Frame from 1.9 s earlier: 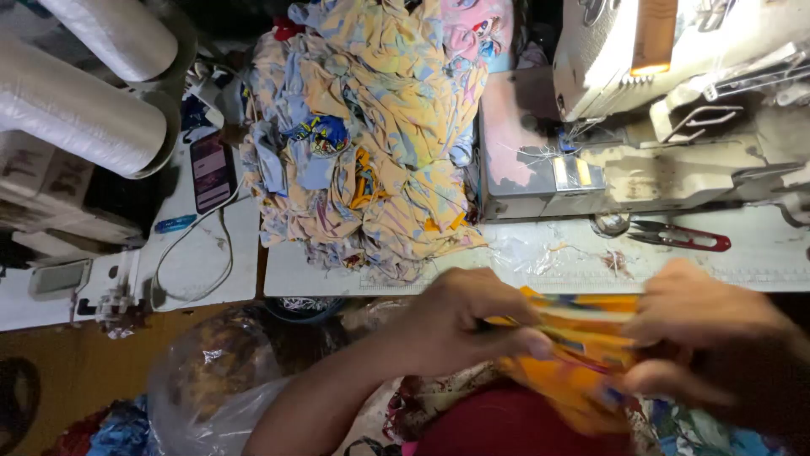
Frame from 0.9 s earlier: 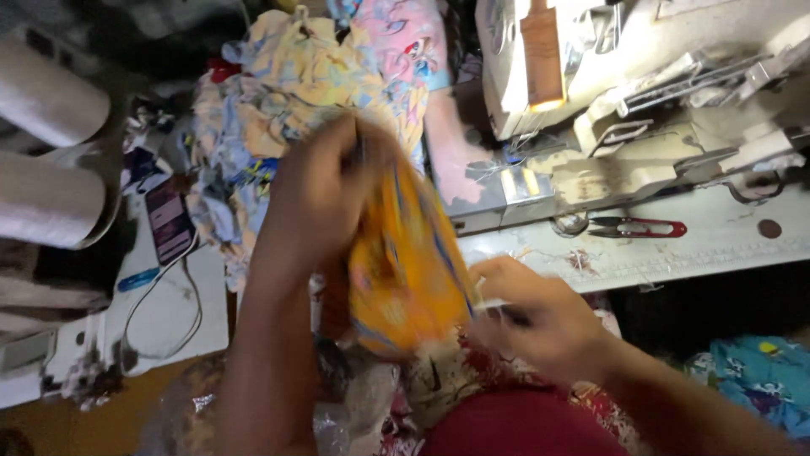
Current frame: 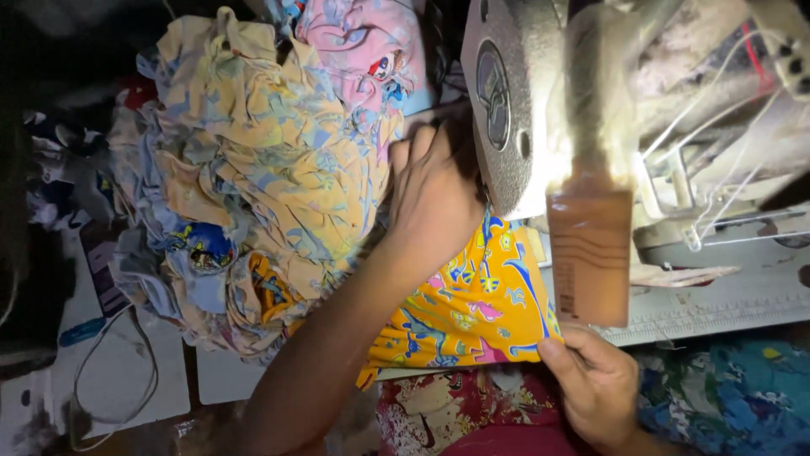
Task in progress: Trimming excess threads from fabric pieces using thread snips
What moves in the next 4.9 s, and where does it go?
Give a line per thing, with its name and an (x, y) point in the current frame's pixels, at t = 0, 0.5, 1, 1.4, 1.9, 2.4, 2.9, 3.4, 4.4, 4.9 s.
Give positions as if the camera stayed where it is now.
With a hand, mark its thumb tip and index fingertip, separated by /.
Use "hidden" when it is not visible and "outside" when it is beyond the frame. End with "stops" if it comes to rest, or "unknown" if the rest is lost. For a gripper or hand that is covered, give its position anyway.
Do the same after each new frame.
orange dinosaur-print garment: (471, 304) (466, 297) (451, 289) (445, 274) (457, 270) (458, 309) (423, 285) (433, 301) (403, 284) (412, 294)
left hand: (472, 188)/(486, 141) (486, 173)/(494, 120) (475, 164)/(479, 144) (456, 150)/(466, 113) (382, 346)/(378, 305) (338, 419)/(358, 349) (313, 331)/(327, 284) (339, 368)/(315, 334) (294, 331)/(292, 304) (279, 329)/(277, 317)
right hand: (547, 343)/(539, 334) (535, 333)/(524, 328) (529, 354)/(517, 333) (526, 321)/(515, 297) (540, 306)/(529, 301) (547, 370)/(536, 353) (529, 330)/(526, 315) (530, 313)/(522, 283) (528, 297)/(521, 301) (533, 326)/(523, 298)

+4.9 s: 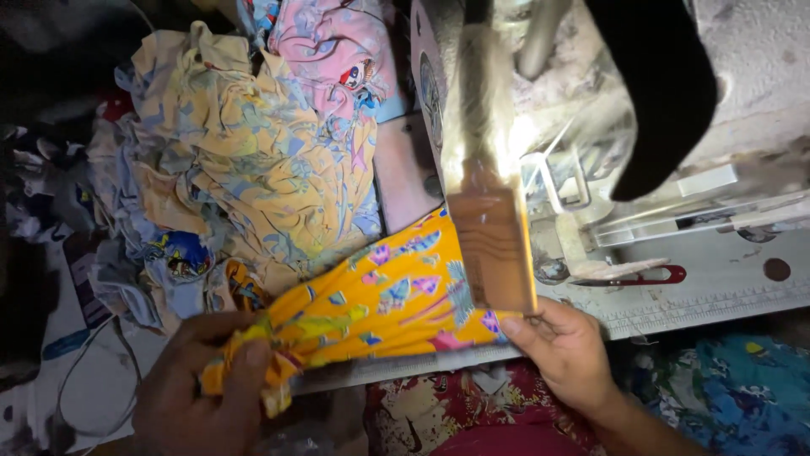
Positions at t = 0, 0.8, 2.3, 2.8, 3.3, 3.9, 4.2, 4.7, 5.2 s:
orange dinosaur-print garment: (386, 298) (386, 284) (474, 254) (379, 224) (377, 287) (376, 284) (376, 287) (380, 304) (402, 342)
red-handled thread snips: (637, 277) (637, 277) (637, 277) (637, 277) (605, 277) (477, 282) (487, 289) (521, 339) (540, 339)
left hand: (251, 335)/(251, 324) (285, 320)/(263, 319) (460, 203)/(452, 195) (328, 118)/(332, 95) (434, 311)/(432, 292) (428, 303)/(435, 293) (438, 317)/(436, 304) (415, 345)/(433, 339) (419, 401)/(445, 392)
right hand: (507, 326)/(498, 299) (498, 292)/(493, 285) unknown

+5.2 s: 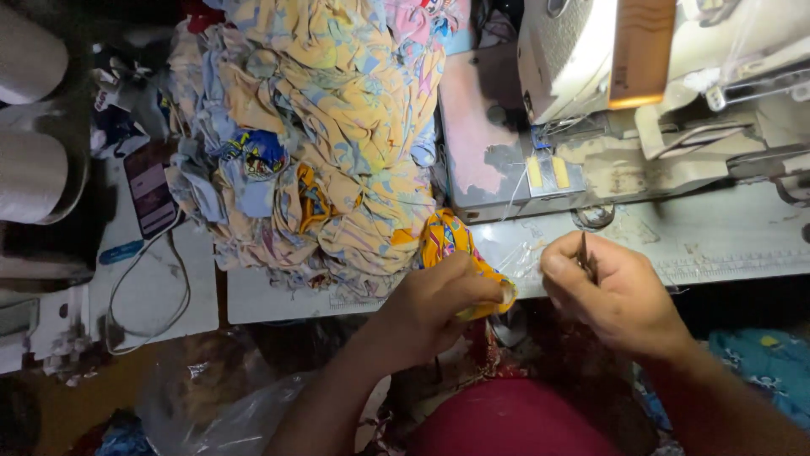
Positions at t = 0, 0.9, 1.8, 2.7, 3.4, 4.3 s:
orange dinosaur-print garment: (456, 253) (473, 286) (478, 280) (458, 275) (460, 274) (467, 272)
red-handled thread snips: (586, 262) (550, 276) (542, 292) (518, 325) (594, 278) (549, 328)
left hand: (463, 312)/(497, 293) (486, 315)/(515, 287) (462, 278)/(470, 246) (476, 298)/(483, 257) (471, 315)/(471, 309) (482, 311)/(481, 314)
right hand: (545, 268)/(549, 276) (534, 283)/(530, 271) (511, 295)/(514, 278) (512, 331)/(511, 321) (562, 272)/(568, 302) (523, 314)/(517, 317)

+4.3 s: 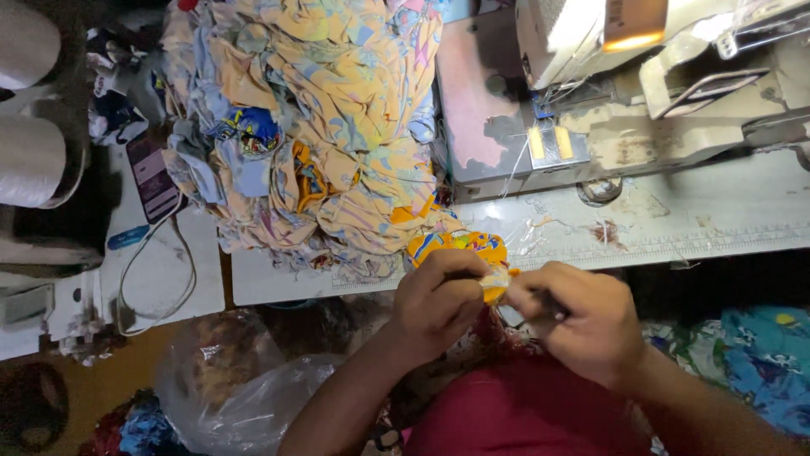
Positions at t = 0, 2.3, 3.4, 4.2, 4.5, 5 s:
red-handled thread snips: (547, 304) (704, 221) (704, 221) (678, 215) (613, 242) (590, 242)
peach patterned garment: hidden outside (430, 283) (387, 228) (389, 222) (394, 230)
left hand: (480, 289)/(480, 292) outside (376, 191)/(391, 188) (526, 249)/(520, 239) (520, 256)/(517, 250) (534, 253)/(528, 252)

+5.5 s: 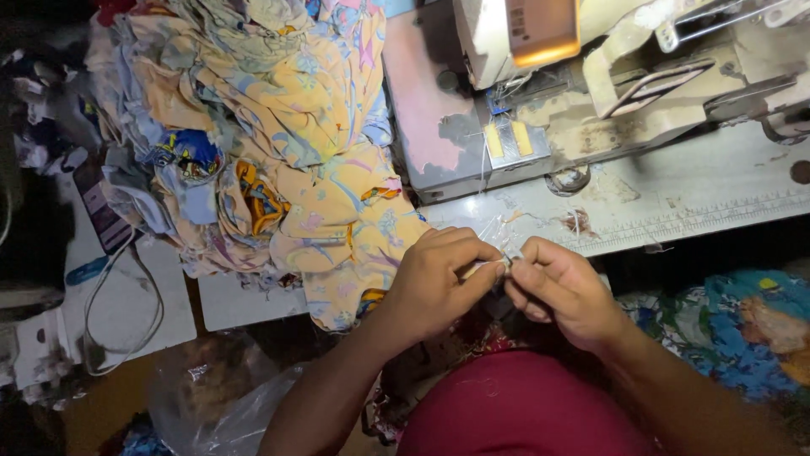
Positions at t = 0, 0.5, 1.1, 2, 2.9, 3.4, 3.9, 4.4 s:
red-handled thread snips: (519, 269) (681, 171) stops
peach patterned garment: (357, 241) (354, 241) (358, 242) (412, 244) (361, 240) stops
left hand: (503, 264)/(504, 263) (511, 267)/(513, 263) (508, 282)/(504, 277) (404, 212)/(394, 229) (446, 303)/(450, 291) (459, 325)/(467, 307) (449, 329)/(447, 312) (454, 329)/(456, 317)
right hand: (522, 266)/(521, 275) (598, 231)/(608, 206) (511, 265)/(512, 274) (519, 272)/(515, 272) (506, 290)/(504, 304) (491, 304)/(509, 334) (490, 334)/(484, 306) (499, 319)/(487, 294)

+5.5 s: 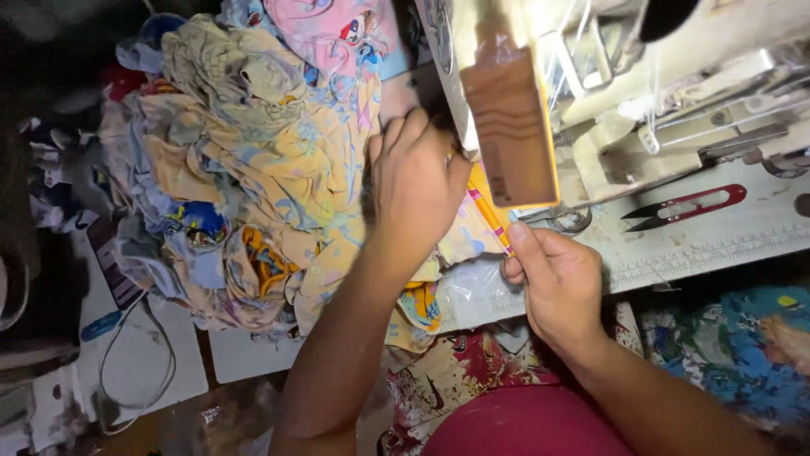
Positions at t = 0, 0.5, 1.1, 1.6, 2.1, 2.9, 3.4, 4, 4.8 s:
peach patterned garment: (405, 272) (424, 256) (422, 256) (425, 240) (405, 245) (386, 266) (391, 266) (393, 277) (413, 257)
orange fabric cuff band: (489, 209) (497, 195) (494, 189) (494, 178) (489, 180) (461, 172) (471, 175) (470, 180) (493, 205)
left hand: (463, 154)/(449, 151) (461, 120)/(467, 81) (456, 128)/(460, 90) (439, 127)/(441, 75) (455, 138)/(464, 121) (420, 145)/(424, 142) (438, 168)/(443, 159) (446, 184)/(454, 167) (408, 281)/(366, 226)
right hand: (515, 223)/(504, 261) (522, 229)/(505, 258) (506, 230)/(518, 215) (503, 229)/(508, 211) (519, 230)/(547, 245) (502, 199)/(533, 239) (500, 195)/(527, 216) (494, 195)/(494, 196) (491, 262)/(489, 269)

